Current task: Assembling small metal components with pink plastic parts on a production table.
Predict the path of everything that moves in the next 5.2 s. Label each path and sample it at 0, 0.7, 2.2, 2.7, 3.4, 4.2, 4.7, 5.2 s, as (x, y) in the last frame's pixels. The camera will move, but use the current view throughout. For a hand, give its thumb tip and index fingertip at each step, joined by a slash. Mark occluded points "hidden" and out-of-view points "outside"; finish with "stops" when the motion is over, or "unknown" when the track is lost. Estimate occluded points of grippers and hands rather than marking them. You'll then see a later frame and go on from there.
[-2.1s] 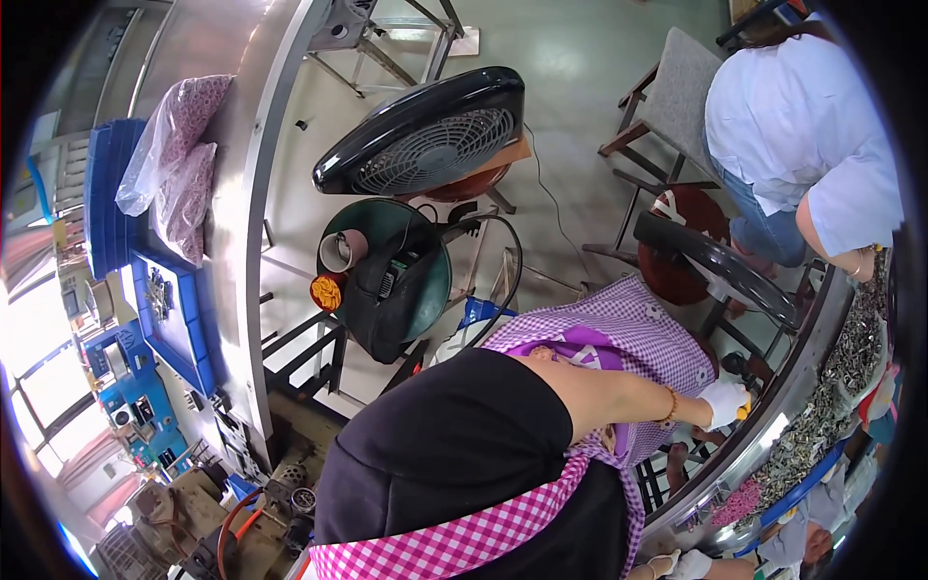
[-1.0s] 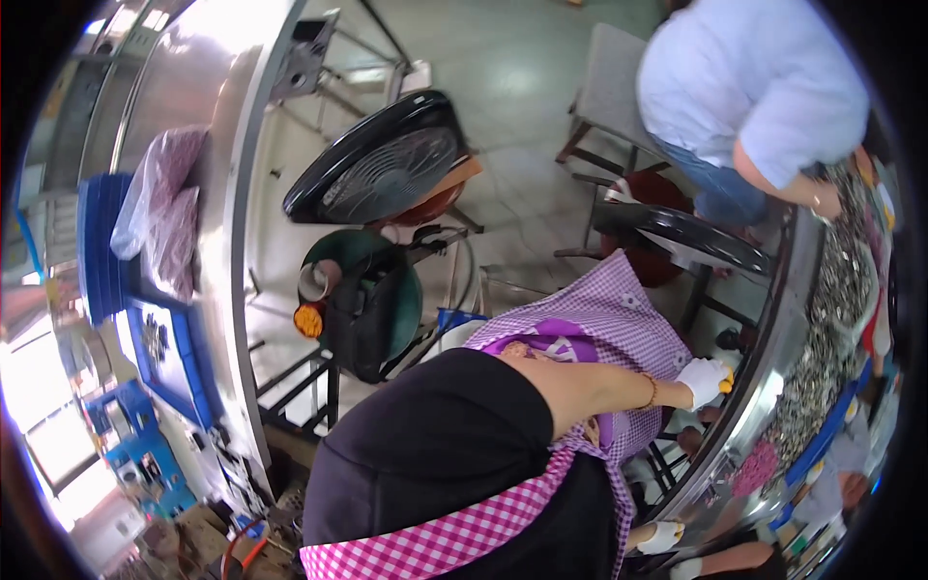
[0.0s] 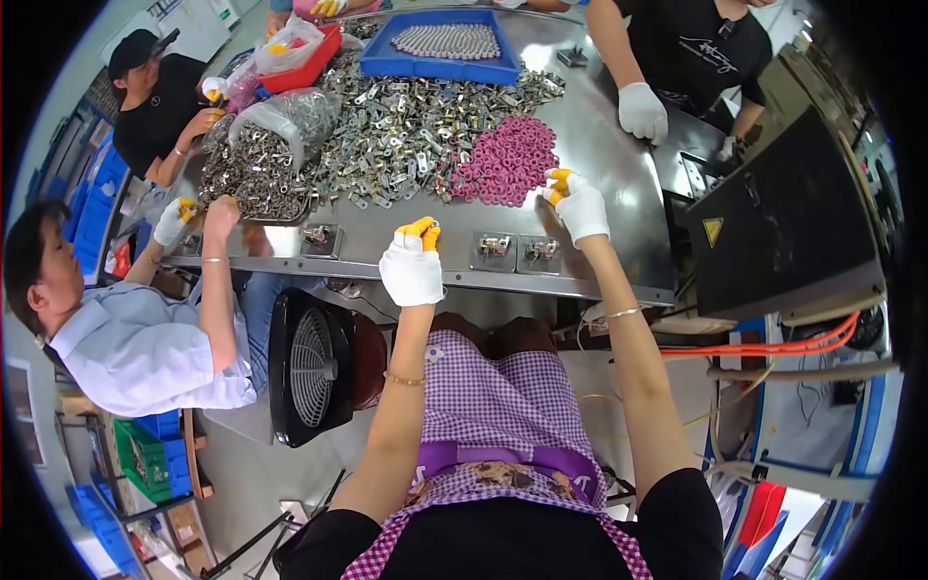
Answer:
square metal assembly jig: (539, 255) (539, 255) (545, 255) (558, 254) (600, 217) (637, 184) hidden hidden
left hand: (431, 233)/(427, 222) (434, 229)/(432, 218) (525, 257)/(524, 248) (539, 237)/(529, 227) (482, 212)/(464, 202) (500, 241)/(491, 222) (367, 204)/(365, 203) (434, 201)/(423, 193)
right hand: (549, 196)/(547, 184) (546, 194)/(544, 187) (548, 249)/(545, 235) (551, 252)/(553, 233) (623, 188)/(639, 177) (631, 189)/(651, 174) (533, 206)/(531, 196) (552, 214)/(555, 205)

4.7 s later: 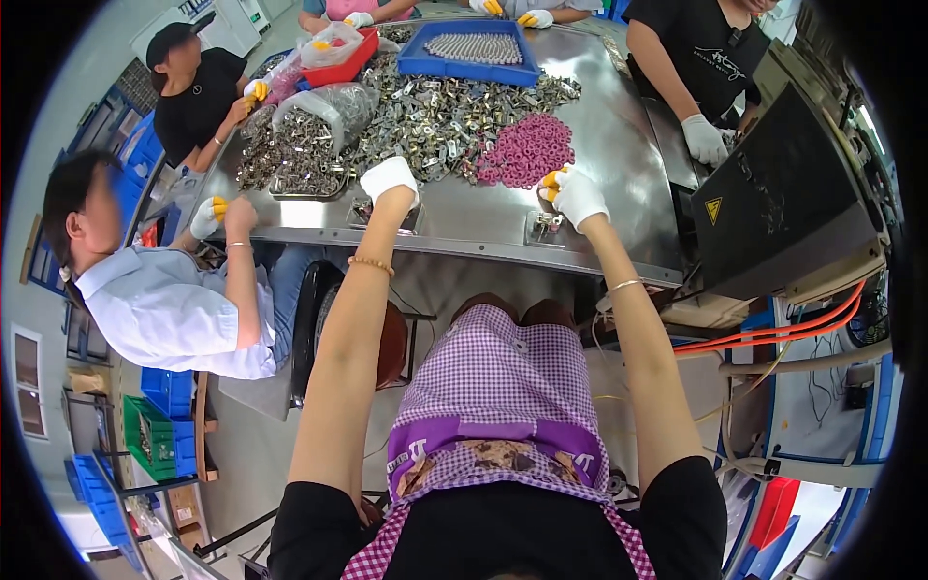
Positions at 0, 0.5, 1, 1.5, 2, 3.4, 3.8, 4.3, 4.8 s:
square metal assembly jig: (547, 228) (547, 228) (547, 228) (547, 235) (554, 234) (669, 159) hidden hidden hidden
square metal assembly jig: (409, 217) (409, 217) (409, 217) (409, 217) (409, 217) (425, 216) (540, 227) stops
square metal assembly jig: (361, 213) (361, 213) (361, 213) (361, 213) (361, 213) (388, 213) (495, 219) stops
square metal assembly jig: hidden hidden hidden hidden hidden (354, 212) (462, 221) stops
left hand: (397, 186)/(395, 186) (460, 180)/(450, 175) (542, 269)/(530, 236) (534, 251)/(524, 226) (539, 211)/(532, 202) (346, 202)/(337, 201) (409, 197)/(400, 192) (398, 185)/(392, 183) (542, 253)/(519, 218)
right hand: (549, 194)/(547, 185) (566, 199)/(569, 191) (561, 228)/(557, 220) (561, 228)/(560, 217) (557, 226)/(556, 209) (587, 172)/(595, 165) (595, 196)/(602, 195) (549, 226)/(549, 219) (551, 220)/(546, 210)

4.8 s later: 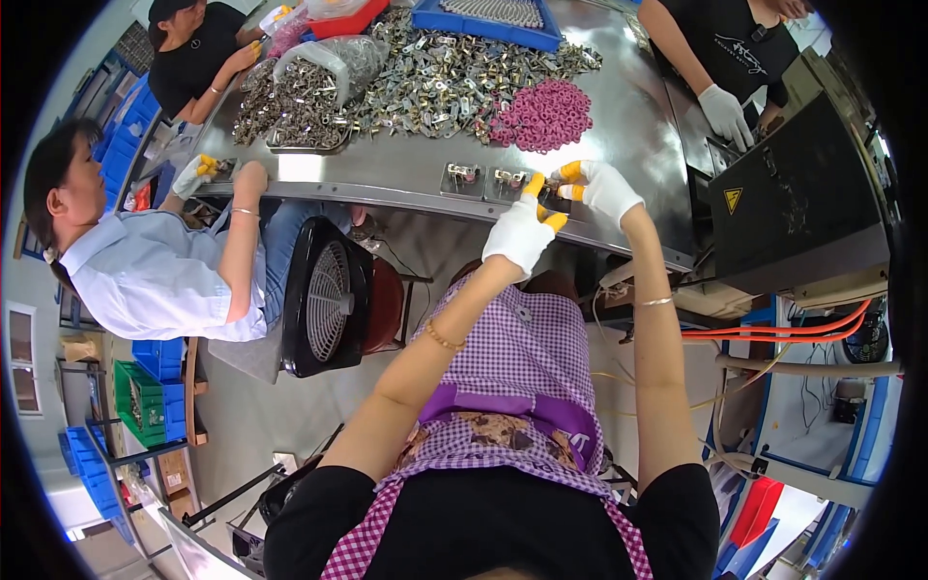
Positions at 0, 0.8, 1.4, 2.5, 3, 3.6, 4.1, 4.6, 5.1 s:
square metal assembly jig: (552, 200) (558, 197) (560, 206) (641, 162) hidden hidden hidden hidden hidden
square metal assembly jig: (508, 183) (508, 183) (508, 183) (508, 183) (508, 183) (508, 183) (508, 183) (508, 183) (568, 197)
left hand: (555, 223)/(533, 185) (544, 223)/(528, 206) (545, 180)/(539, 167) (427, 107)/(419, 106) (433, 109)/(426, 105) (475, 170)/(475, 166) (484, 180)/(476, 177) (501, 166)/(497, 163) (552, 173)/(545, 168)
right hand: (566, 190)/(561, 180) (568, 198)/(566, 186) (561, 212)/(564, 192) (640, 161)/(656, 157) (600, 137)/(600, 129) (612, 201)/(619, 198) (607, 193)/(610, 188) (578, 194)/(578, 187) (579, 199)/(577, 188)

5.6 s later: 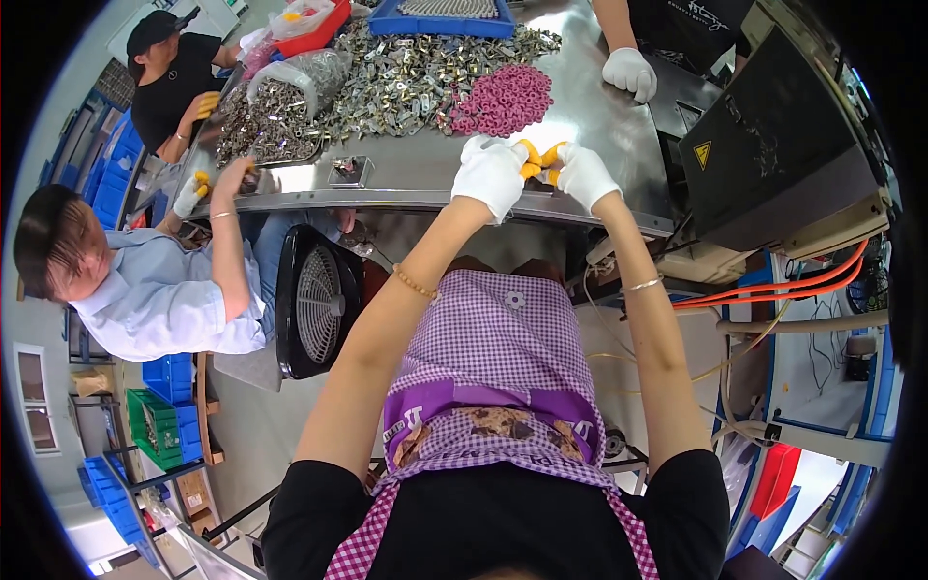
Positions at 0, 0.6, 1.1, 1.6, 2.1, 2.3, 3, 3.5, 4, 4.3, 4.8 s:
square metal assembly jig: (542, 180) (546, 183) (614, 127) (620, 122) (620, 124) (619, 125) hidden hidden hidden hidden hidden
square metal assembly jig: (483, 170) (483, 170) (483, 170) (483, 170) (506, 172) (526, 176) (526, 176) (526, 176) (524, 176) (534, 178) (619, 127)
left hand: (522, 166)/(520, 162) (520, 159)/(514, 150) (405, 128)/(401, 118) (399, 119)/(394, 114) (476, 158)/(471, 149) (479, 158)/(475, 149) (468, 169)/(467, 157) (495, 177)/(489, 156) (515, 166)/(509, 152) (516, 167)/(505, 157) (314, 141)/(298, 158)
right hand: (546, 178)/(546, 164) (546, 187)/(546, 169) (613, 138)/(627, 130) (613, 134)/(630, 128) (613, 132)/(628, 125) (614, 131)/(630, 125) (563, 115)/(566, 111) (543, 171)/(544, 165) (534, 175)/(532, 164) (537, 190)/(538, 171) (614, 137)/(628, 131)

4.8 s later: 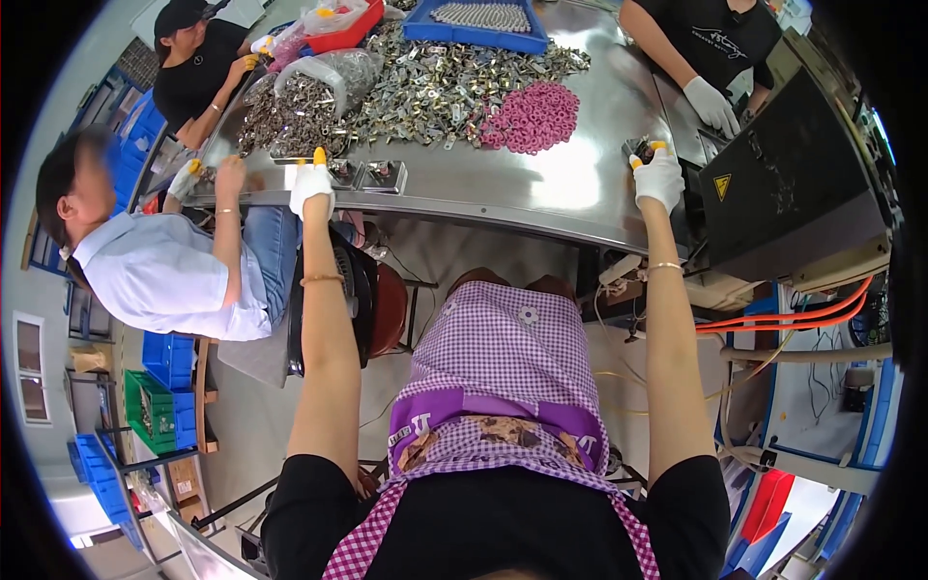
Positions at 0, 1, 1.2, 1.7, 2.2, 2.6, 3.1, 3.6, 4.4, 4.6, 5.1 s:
square metal assembly jig: (381, 175) (543, 191) (543, 191) (543, 191) (543, 191) (557, 195) (561, 196) (629, 162) (663, 137) hidden hidden
square metal assembly jig: (342, 174) (505, 183) (505, 183) (505, 183) (505, 183) (505, 183) (505, 183) (505, 183) (505, 183) (505, 183) (530, 186)
left hand: (339, 142)/(320, 157) (431, 142)/(426, 132) (438, 157)/(435, 146) (471, 170)/(468, 157) (467, 171)/(467, 162) (527, 166)/(527, 162) (541, 182)/(537, 171) (460, 147)/(459, 132) (483, 167)/(481, 162) (495, 171)/(492, 165) (513, 202)/(509, 186)
right hand: (634, 161)/(648, 155) (638, 156)/(654, 153) (640, 154)/(655, 150) (573, 141)/(575, 131) (575, 164)/(581, 157) (567, 194)/(565, 185) (562, 200)/(565, 186) (618, 172)/(631, 162) (619, 142)/(635, 131) (568, 139)/(576, 136) (558, 192)/(557, 181)

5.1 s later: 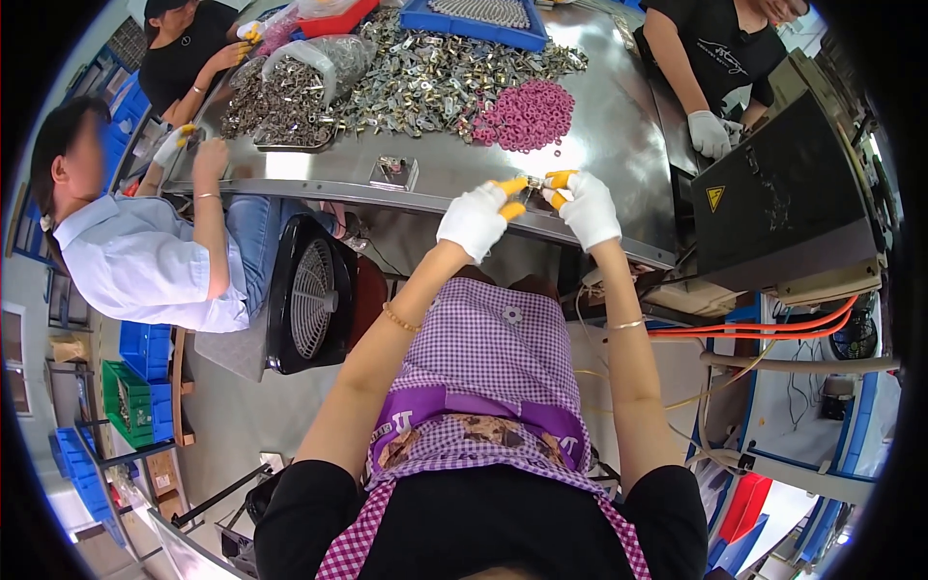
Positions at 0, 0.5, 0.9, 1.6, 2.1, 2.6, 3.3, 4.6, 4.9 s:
square metal assembly jig: (539, 193) (545, 199) (549, 196) (560, 199) (596, 196) (646, 163) hidden hidden hidden
square metal assembly jig: (393, 173) (393, 173) (393, 173) (393, 173) (393, 173) (447, 177) (539, 196) (546, 197) (547, 203)
square metal assembly jig: hidden (354, 168) (354, 168) (354, 168) (382, 169) (406, 170) (493, 186) hidden hidden
left hand: (504, 202)/(501, 186) (525, 179)/(514, 176) (529, 179)/(513, 180) (524, 177)/(516, 170) (400, 131)/(368, 119) (378, 152)/(367, 157) (417, 133)/(412, 130) (528, 177)/(527, 176) (528, 175)/(531, 170)
right hand: (550, 195)/(549, 183) (545, 201)/(548, 189) (541, 197)/(547, 181) (538, 200)/(544, 182) (585, 202)/(598, 184) (622, 162)/(640, 158) (559, 160)/(565, 155) (552, 199)/(554, 190) (548, 213)/(552, 193)

